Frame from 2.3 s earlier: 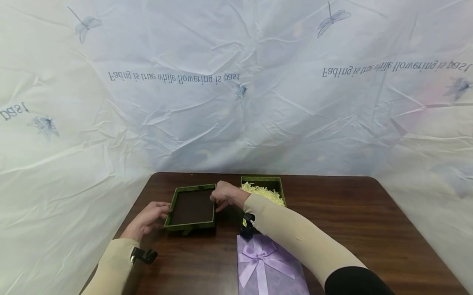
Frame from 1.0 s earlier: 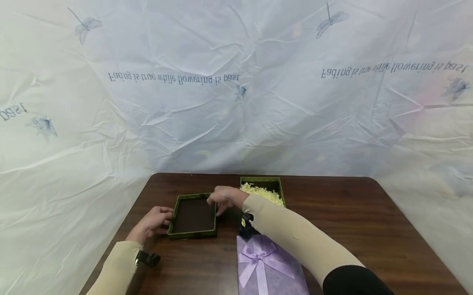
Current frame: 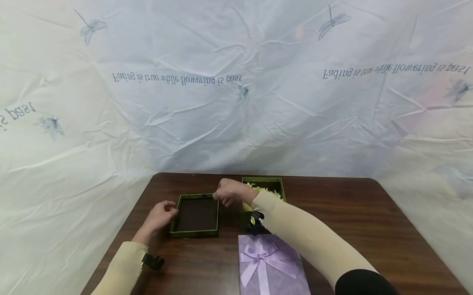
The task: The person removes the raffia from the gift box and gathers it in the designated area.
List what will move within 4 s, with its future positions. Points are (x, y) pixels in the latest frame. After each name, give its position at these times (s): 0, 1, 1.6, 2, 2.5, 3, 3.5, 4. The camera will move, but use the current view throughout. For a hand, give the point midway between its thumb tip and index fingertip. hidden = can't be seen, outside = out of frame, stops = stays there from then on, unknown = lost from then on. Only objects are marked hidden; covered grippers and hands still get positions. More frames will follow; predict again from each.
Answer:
left hand: (175, 210) (199, 201) (207, 201) (213, 200) (224, 198) (231, 198) (238, 197) (242, 197)
right hand: (218, 197) (239, 190) (248, 195) (250, 196) (252, 200) stops

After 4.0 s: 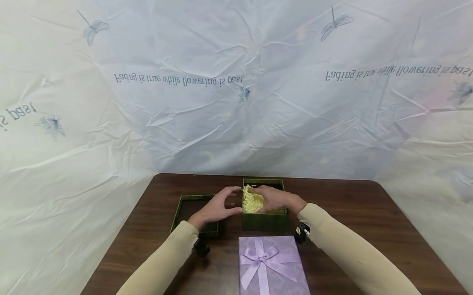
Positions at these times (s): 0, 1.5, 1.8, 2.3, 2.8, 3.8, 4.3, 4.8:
bunch of yellow raffia: (256, 202) (257, 205) (256, 204) (257, 203) (258, 202) (259, 197) (259, 192) (262, 194)
right hand: (252, 204) (258, 208) (259, 207) (259, 204) (263, 201) (273, 196) (277, 193) (276, 193)

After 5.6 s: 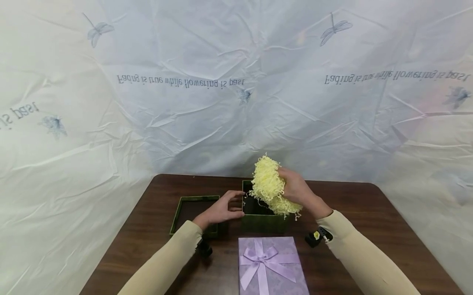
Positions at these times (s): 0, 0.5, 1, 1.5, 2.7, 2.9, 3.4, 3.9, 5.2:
bunch of yellow raffia: (272, 188) (281, 186) (292, 188) (304, 193) (322, 207) (323, 209) (326, 213) (327, 216) (327, 218)
right hand: (284, 184) (296, 181) (306, 182) (318, 190) (333, 201) (334, 200) (334, 203) (335, 208) (333, 210)

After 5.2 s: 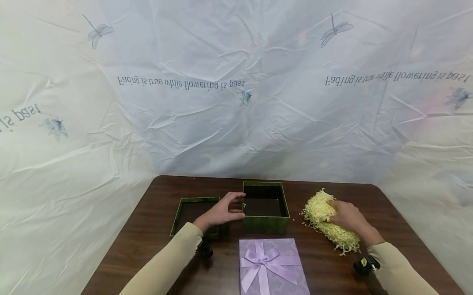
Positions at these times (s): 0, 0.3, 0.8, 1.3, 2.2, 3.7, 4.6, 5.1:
left hand: (246, 205) (246, 205) (246, 206) (246, 206) (241, 216) (238, 253) (241, 260) (242, 265)
right hand: (333, 211) (331, 213) (327, 212) (327, 209) (321, 212) (305, 240) (300, 252) (299, 256)

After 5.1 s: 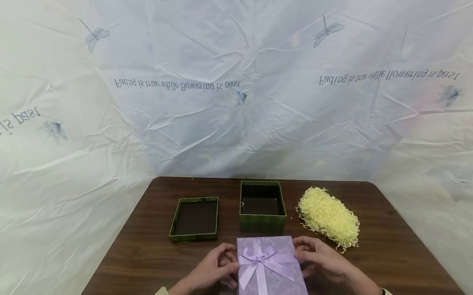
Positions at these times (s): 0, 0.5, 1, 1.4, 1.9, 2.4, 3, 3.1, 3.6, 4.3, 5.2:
purple box lid with ribbon bow: (269, 266) (269, 266) (269, 267) (268, 266) (268, 266) (268, 266) (268, 266) (269, 266) (269, 264) (268, 258) (267, 249)
left hand: (240, 262) (241, 261) (241, 259) (240, 259) (240, 259) (239, 257) (239, 257) (240, 257) (239, 254) (239, 246) (236, 235)
right hand: (295, 252) (296, 254) (296, 255) (296, 253) (296, 253) (295, 253) (296, 253) (296, 253) (298, 251) (298, 242) (301, 229)

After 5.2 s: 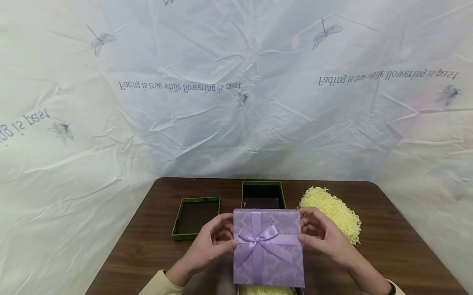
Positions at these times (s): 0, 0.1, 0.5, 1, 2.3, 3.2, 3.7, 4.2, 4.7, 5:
purple box lid with ribbon bow: (268, 247) (267, 245) (268, 241) (267, 234) (270, 229) (269, 229) (267, 227) (267, 226) (265, 225) (264, 222)
right hand: (301, 227) (302, 226) (303, 223) (302, 226) (308, 234) (306, 239) (306, 242) (304, 243) (306, 235) (312, 219)

